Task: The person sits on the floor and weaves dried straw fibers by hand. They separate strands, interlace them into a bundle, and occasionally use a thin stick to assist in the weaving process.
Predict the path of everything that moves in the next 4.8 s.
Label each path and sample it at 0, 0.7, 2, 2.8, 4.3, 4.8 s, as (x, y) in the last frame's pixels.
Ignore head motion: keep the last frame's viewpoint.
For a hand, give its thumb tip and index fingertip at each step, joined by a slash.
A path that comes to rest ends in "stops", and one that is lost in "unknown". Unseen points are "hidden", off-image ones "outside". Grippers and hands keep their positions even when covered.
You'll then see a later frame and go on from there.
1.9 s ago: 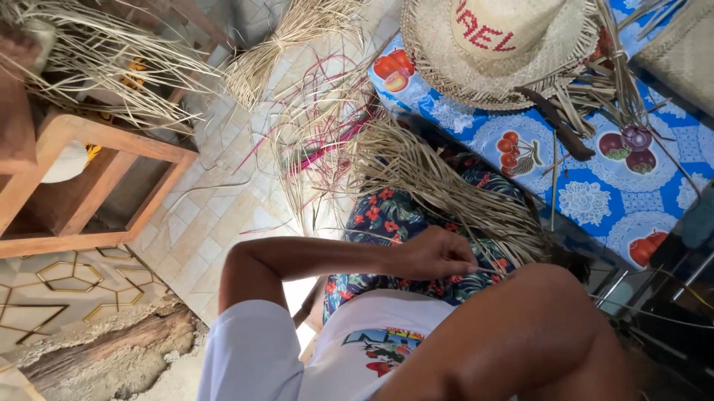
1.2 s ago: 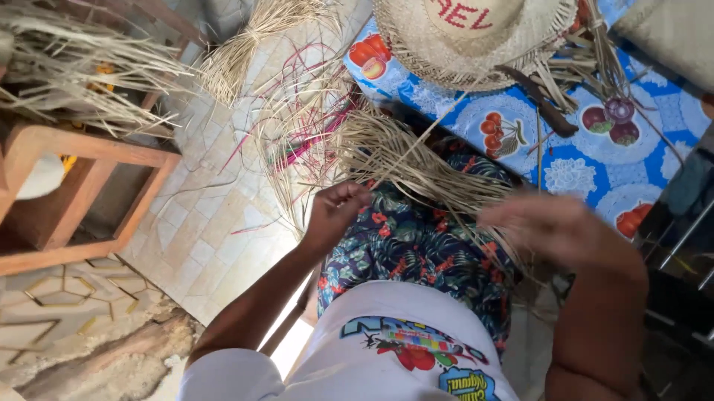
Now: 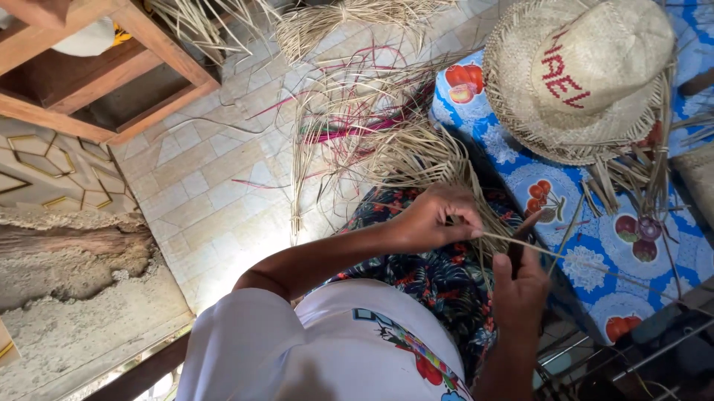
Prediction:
dark curved knife: (521, 236) (608, 264) (509, 255) hidden (524, 258) (557, 297)
single long straw strip: (530, 246) (540, 257) (480, 249) (457, 216) (488, 246) (453, 223)
left hand: (482, 231)/(481, 232) (458, 229)/(454, 229) (459, 209)/(457, 213) (392, 115)/(399, 122) (473, 219)/(473, 219) (395, 138)/(395, 143)
right hand: (498, 253)/(499, 257) (574, 265)/(547, 294) (501, 266)/(479, 295) (554, 309)/(521, 334) (512, 267)/(483, 291) (537, 303)/(507, 334)

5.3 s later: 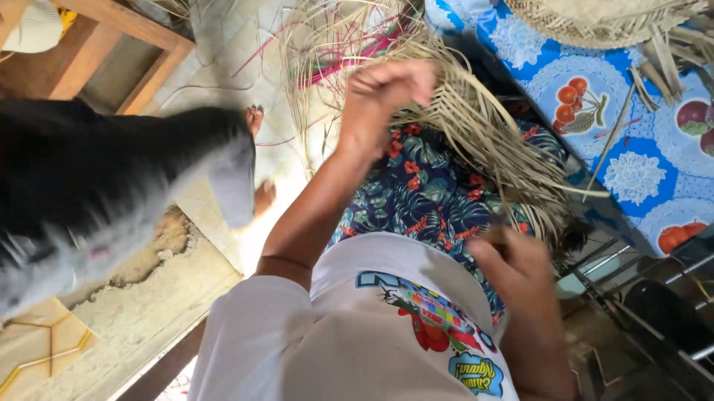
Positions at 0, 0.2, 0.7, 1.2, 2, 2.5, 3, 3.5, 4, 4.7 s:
dark curved knife: (499, 232) (502, 181) (516, 163) (530, 206) (520, 216) (521, 219) (522, 223) (705, 259) (484, 186) (504, 156)
single long straw strip: (508, 162) (519, 180) (519, 174) (481, 178) (433, 153) (463, 192) (529, 188) (571, 205) (505, 160) (483, 171)
left hand: (409, 77)/(419, 74) (477, 153)/(486, 151) (498, 181)/(505, 179) (435, 122)/(438, 128) (379, 107)/(386, 110) (482, 178)/(474, 169) (496, 200)/(509, 182) (453, 188)/(454, 192) (477, 167)/(481, 167) (476, 164)/(480, 169)
right hand: (513, 247)/(516, 254) (487, 206)/(483, 224) (508, 182)/(486, 213) (522, 217)/(491, 248) (491, 219)/(502, 218) (478, 177)/(478, 176) (557, 181)/(565, 182) outside/(712, 237) (497, 205)/(476, 225) (504, 169)/(491, 212)

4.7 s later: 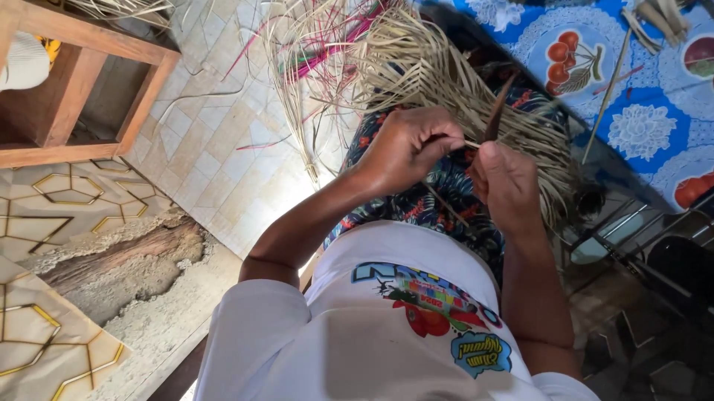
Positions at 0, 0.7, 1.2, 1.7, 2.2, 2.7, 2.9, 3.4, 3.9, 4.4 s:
dark curved knife: (493, 125) (512, 143) (524, 155) (512, 124) (609, 133) (475, 131) (468, 136) (525, 139) (515, 134) (494, 132)
single long straw strip: (472, 145) (408, 156) (646, 111) (498, 153) (471, 109) (456, 153) (455, 161) (443, 131) (408, 122) (525, 145)
left hand: (462, 139)/(466, 143) (343, 82)/(349, 93) (392, 89)/(394, 97) (488, 163)/(478, 156) (344, 63)/(335, 86) (437, 150)/(438, 150) (458, 161)/(458, 162) (362, 102)/(365, 106) (301, 87)/(300, 74) (469, 154)/(473, 152)
right hand: (494, 140)/(487, 186) (558, 152)/(537, 194) (579, 151)/(525, 181) (517, 141)/(491, 183) (625, 145)/(582, 194) (480, 152)/(472, 180) (471, 155)/(452, 180) (526, 146)/(510, 191) (512, 143)/(500, 188) (494, 144)/(490, 189)

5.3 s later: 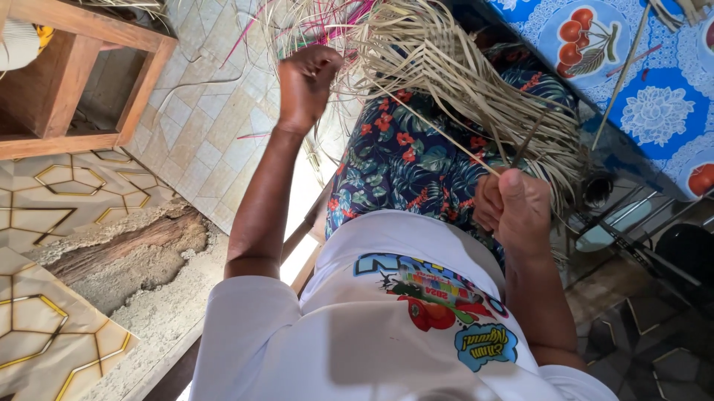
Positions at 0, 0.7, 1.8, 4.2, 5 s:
dark curved knife: (522, 150) (646, 227) (502, 153) hidden (654, 79)
single long straw strip: (437, 129) (461, 124) (480, 166) hidden (477, 66)
left hand: (340, 59)/(347, 67) (273, 15)/(271, 30) (459, 149)/(468, 151) (231, 33)/(238, 31) (473, 110)/(475, 107)
right hand: (508, 174)/(498, 208) (676, 231)/(613, 267) (503, 168)/(494, 211) outside (469, 121)/(471, 108)

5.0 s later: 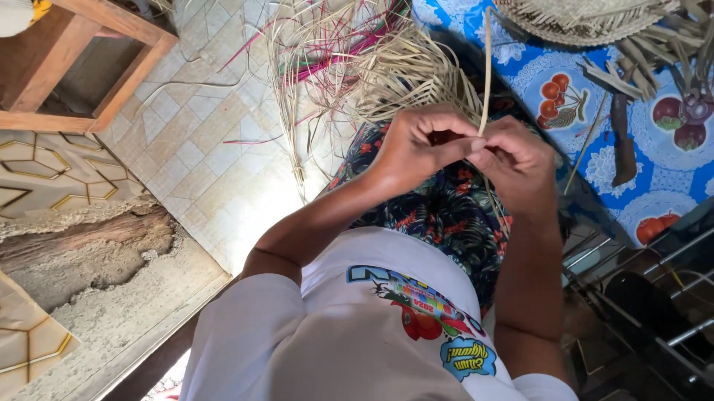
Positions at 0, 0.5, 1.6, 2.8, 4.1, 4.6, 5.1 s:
single long straw strip: (485, 106) (457, 125) (408, 147) (472, 181) (431, 79) (434, 75) (434, 72)
left hand: (481, 142)/(483, 139) (435, 134)/(434, 165) (330, 28)/(327, 33) (279, 64)/(281, 64) (424, 105)/(424, 92) (429, 91)/(434, 87) (431, 82)/(436, 85)
right hand: (469, 153)/(472, 142) (457, 160)/(454, 158) (492, 263)/(487, 259) (504, 252)/(504, 251) (436, 66)/(443, 57) (438, 62)/(443, 55) (439, 60)/(443, 53)

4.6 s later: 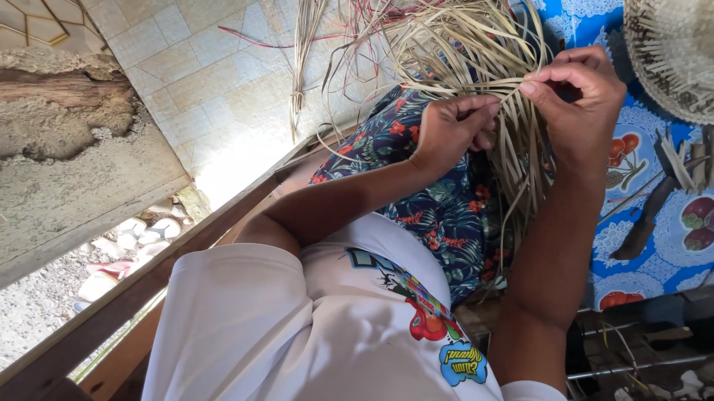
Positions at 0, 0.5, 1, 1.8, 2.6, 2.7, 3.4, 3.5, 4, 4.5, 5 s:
partly woven straw bundle: (508, 100) (510, 96) (521, 101) (503, 176) (500, 170) (503, 169) (503, 181) (504, 180) (503, 178) (501, 162) (497, 164)
left hand: (494, 107)/(500, 102) (502, 97)/(503, 100) (501, 100)/(503, 100) (496, 156)/(497, 163) (491, 157)/(493, 170) (490, 158)/(494, 173) (505, 167)/(503, 181) (505, 168)/(504, 180) (501, 145)/(500, 158) (495, 138)/(494, 148) (492, 137)/(491, 147)
right hand: (522, 80)/(533, 74) (524, 76)/(534, 71) (663, 110)/(646, 109) (457, 232)/(457, 220) (496, 184)/(494, 179) (504, 182)/(503, 181) (522, 169)/(512, 177) (522, 161)/(512, 172) (515, 139)/(516, 147) (496, 120)/(497, 119) (510, 148)/(511, 151)

